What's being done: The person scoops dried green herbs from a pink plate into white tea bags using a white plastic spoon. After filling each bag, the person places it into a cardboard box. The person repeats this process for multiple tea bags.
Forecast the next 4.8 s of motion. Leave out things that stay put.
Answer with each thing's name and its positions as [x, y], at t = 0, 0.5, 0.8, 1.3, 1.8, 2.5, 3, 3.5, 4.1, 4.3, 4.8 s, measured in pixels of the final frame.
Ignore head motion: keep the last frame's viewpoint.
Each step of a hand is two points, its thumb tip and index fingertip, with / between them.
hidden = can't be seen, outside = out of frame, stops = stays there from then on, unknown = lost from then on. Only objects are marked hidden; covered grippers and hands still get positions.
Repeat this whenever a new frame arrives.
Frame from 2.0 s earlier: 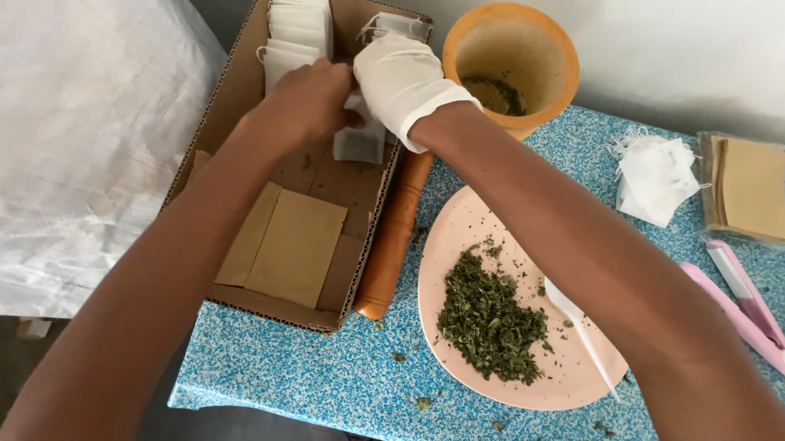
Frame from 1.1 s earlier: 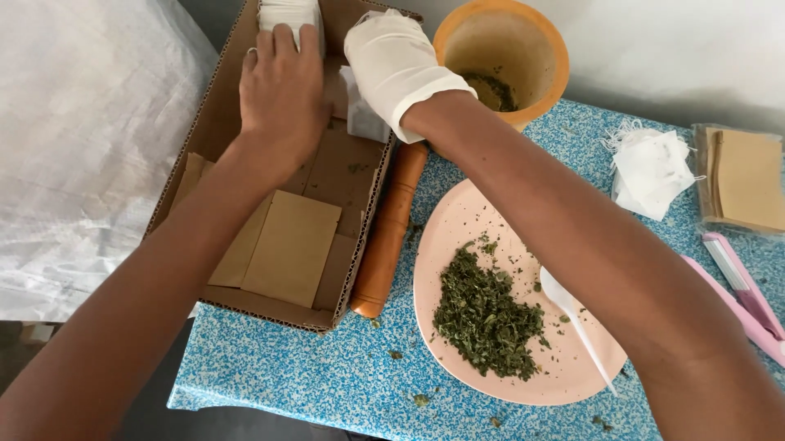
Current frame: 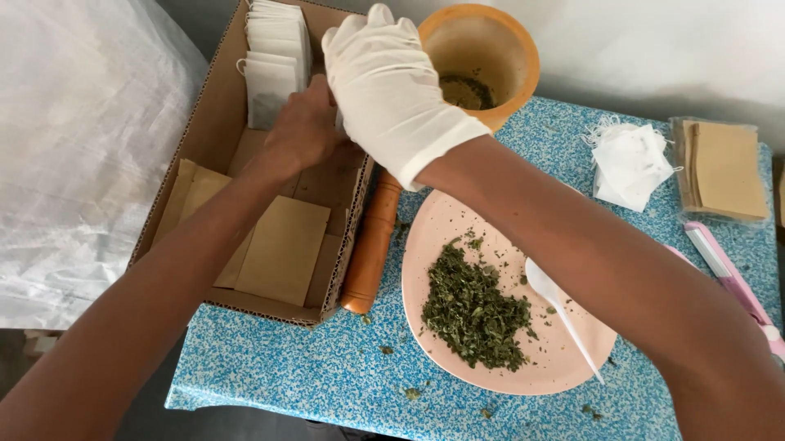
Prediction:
white drawstring tea bag: [633, 165] [633, 165] [633, 165] [626, 164] [646, 164] [566, 236] [524, 277] [541, 286] [547, 283] [551, 283] [544, 282]
left hand: [349, 136]/[334, 105] [337, 125]/[321, 106] [433, 191]/[422, 208] [601, 171]/[605, 155] [630, 154]/[621, 146] [603, 230]/[600, 211] [529, 261]/[533, 257] [523, 290]/[538, 300] [529, 285]/[543, 288] [523, 282]/[547, 282] [519, 280]/[538, 278]
right hand: [383, 81]/[361, 54] [386, 138]/[403, 123] [479, 205]/[472, 213] [644, 173]/[655, 152] [685, 159]/[699, 140] [577, 240]/[583, 240] [552, 286]/[559, 260] [555, 301]/[556, 289] [560, 299]/[564, 279] [554, 294]/[570, 274] [560, 289]/[573, 285]

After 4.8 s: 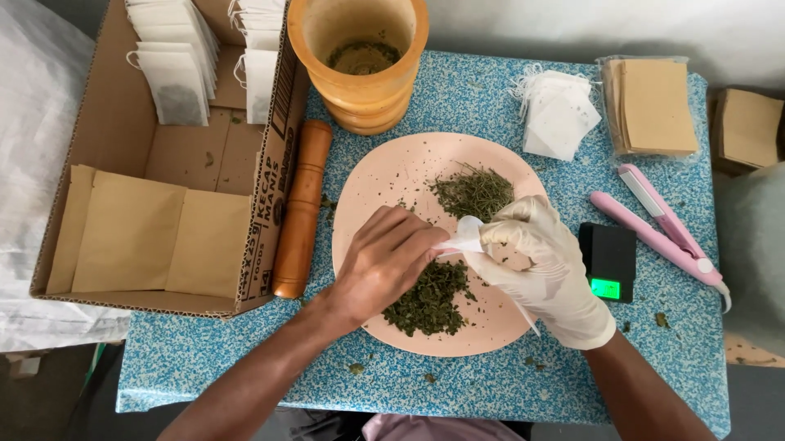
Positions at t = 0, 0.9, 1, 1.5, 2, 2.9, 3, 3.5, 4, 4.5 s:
white drawstring tea bag: [456, 244] [459, 243] [458, 246] [449, 240] [438, 243] [440, 243] [444, 243] [450, 264] [445, 254] [425, 231]
left hand: [437, 245]/[451, 241] [432, 243]/[452, 246] [433, 244]/[451, 246] [431, 242]/[447, 237] [450, 255]/[455, 220] [439, 241]/[452, 224] [440, 243]/[454, 231] [453, 257]/[463, 232] [463, 274]/[465, 219] [444, 251]/[440, 199]
right hand: [473, 249]/[481, 243] [470, 251]/[486, 246] [468, 253]/[486, 246] [471, 255]/[489, 214] [468, 248]/[468, 233] [463, 247]/[465, 223] [457, 246]/[463, 221] [453, 244]/[464, 216] [447, 249]/[462, 218] [502, 248]/[507, 231]

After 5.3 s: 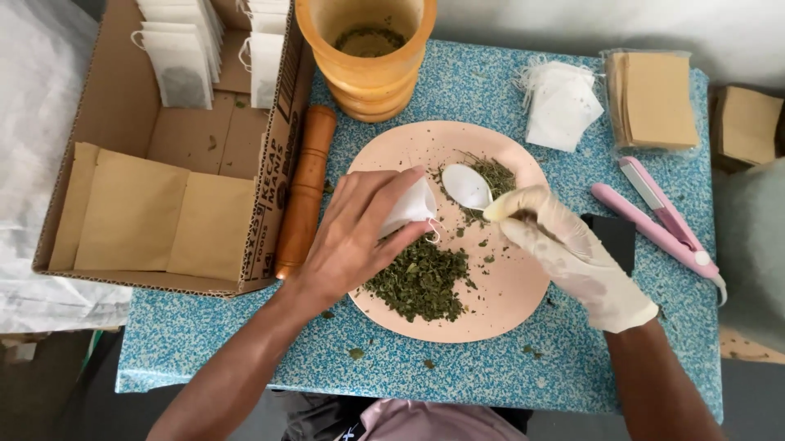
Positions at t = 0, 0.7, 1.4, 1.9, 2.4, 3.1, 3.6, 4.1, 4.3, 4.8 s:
white drawstring tea bag: [411, 206] [417, 209] [423, 210] [429, 217] [432, 222] [428, 227] stops
white plastic spoon: [493, 209] [560, 225] [569, 231] [534, 232] [526, 246] [562, 213] [536, 200] [500, 210] [497, 238] [487, 236]
left hand: [425, 227]/[421, 171] [428, 230]/[428, 177] [434, 229]/[436, 179] [439, 238]/[444, 192] [440, 243]/[443, 192] [442, 255]/[443, 194] [445, 254]/[445, 198] [435, 244]/[434, 187] [442, 248]/[440, 193] [445, 246]/[432, 182]
right hand: [502, 226]/[490, 218] [537, 227]/[538, 217] [553, 216]/[539, 220] [514, 216]/[512, 222] [503, 225]/[497, 238] [560, 186]/[550, 188] [524, 182]/[515, 184] [478, 203]/[479, 169] [464, 223]/[459, 218] [472, 217]/[469, 215]

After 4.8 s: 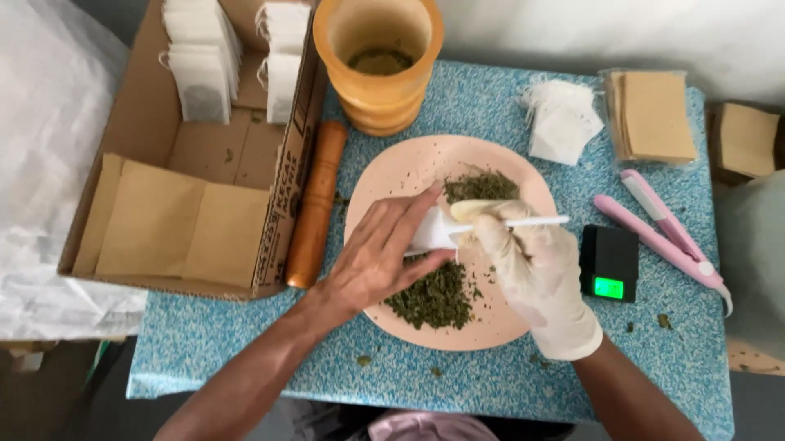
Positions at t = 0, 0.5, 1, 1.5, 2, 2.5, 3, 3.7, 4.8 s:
white drawstring tea bag: [429, 230] [422, 217] [413, 209] [422, 214] [411, 212] [422, 229] [435, 240] [431, 236] [422, 215]
white plastic spoon: [491, 225] [532, 214] [492, 195] [478, 221] [495, 219] [532, 208] [520, 205] [484, 218] [496, 229]
left hand: [449, 253]/[436, 190] [433, 232]/[431, 185] [418, 223]/[423, 180] [430, 232]/[437, 182] [422, 231]/[426, 175] [434, 256]/[437, 197] [445, 264]/[453, 210] [449, 256]/[450, 208] [432, 239]/[425, 182]
right hand: [475, 223]/[472, 221] [548, 201]/[525, 205] [492, 188]/[486, 187] [470, 204]/[470, 219] [503, 198]/[486, 217] [547, 186]/[523, 195] [526, 190]/[503, 193] [504, 212]/[486, 209] [500, 214]/[483, 225]

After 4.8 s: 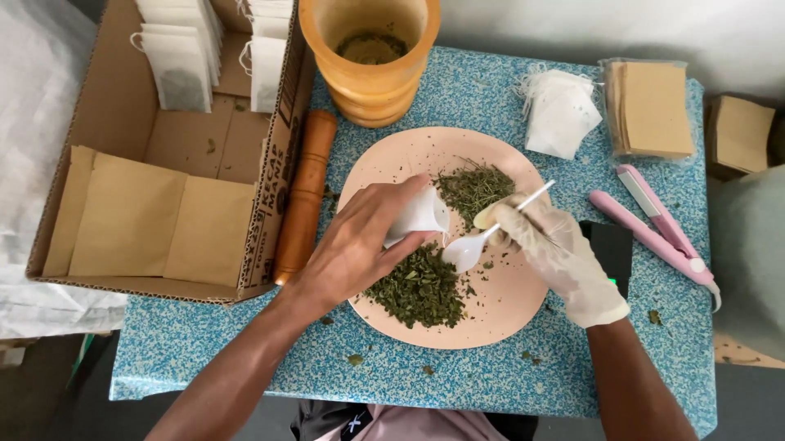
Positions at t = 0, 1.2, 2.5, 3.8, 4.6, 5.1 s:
white drawstring tea bag: [420, 214] [426, 225] [428, 229] [410, 200] [412, 203] [396, 193]
white plastic spoon: [494, 228] [527, 229] [472, 207] [479, 192] [467, 214] [493, 228]
left hand: [430, 239]/[423, 180] [430, 244]/[438, 200] [444, 251]/[433, 203] [418, 219]/[409, 171] [419, 222]/[412, 174] [408, 206]/[397, 162]
right hand: [499, 213]/[481, 224] [542, 199]/[516, 214] [462, 208]/[448, 202] [480, 196]/[457, 191] [473, 205]/[450, 209] [514, 210]/[481, 220]

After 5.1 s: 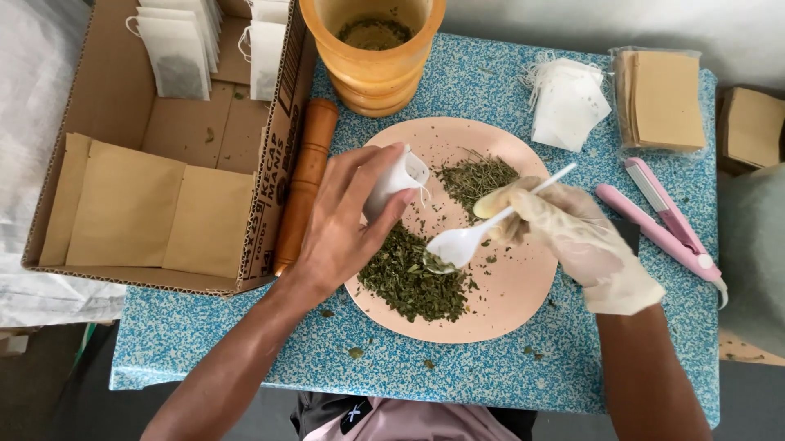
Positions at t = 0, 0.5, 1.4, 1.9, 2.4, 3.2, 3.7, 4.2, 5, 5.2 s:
white drawstring tea bag: [397, 183] [423, 206] [421, 203] [421, 201] [416, 199] [424, 203] [421, 204] [409, 192] [424, 211] [427, 213]
white plastic spoon: [497, 219] [541, 178] [521, 220] [526, 222] [490, 227] [538, 223] [516, 232] [494, 242] [467, 244] hidden
left hand: [410, 197]/[398, 151] [433, 233]/[430, 178] [432, 227]/[425, 170] [430, 225]/[425, 165] [427, 221]/[415, 163] [428, 223]/[427, 172] [432, 225]/[428, 169] [420, 208]/[410, 155] [436, 232]/[432, 170] [442, 240]/[429, 169]
right hand: [518, 201]/[484, 212] [559, 157]/[527, 172] [517, 229]/[508, 199] [528, 235]/[526, 200] [500, 249]/[508, 227] [559, 233]/[547, 212] [531, 259]/[534, 229] [496, 275]/[498, 241] [464, 253]/[482, 202] [457, 218]/[461, 218]

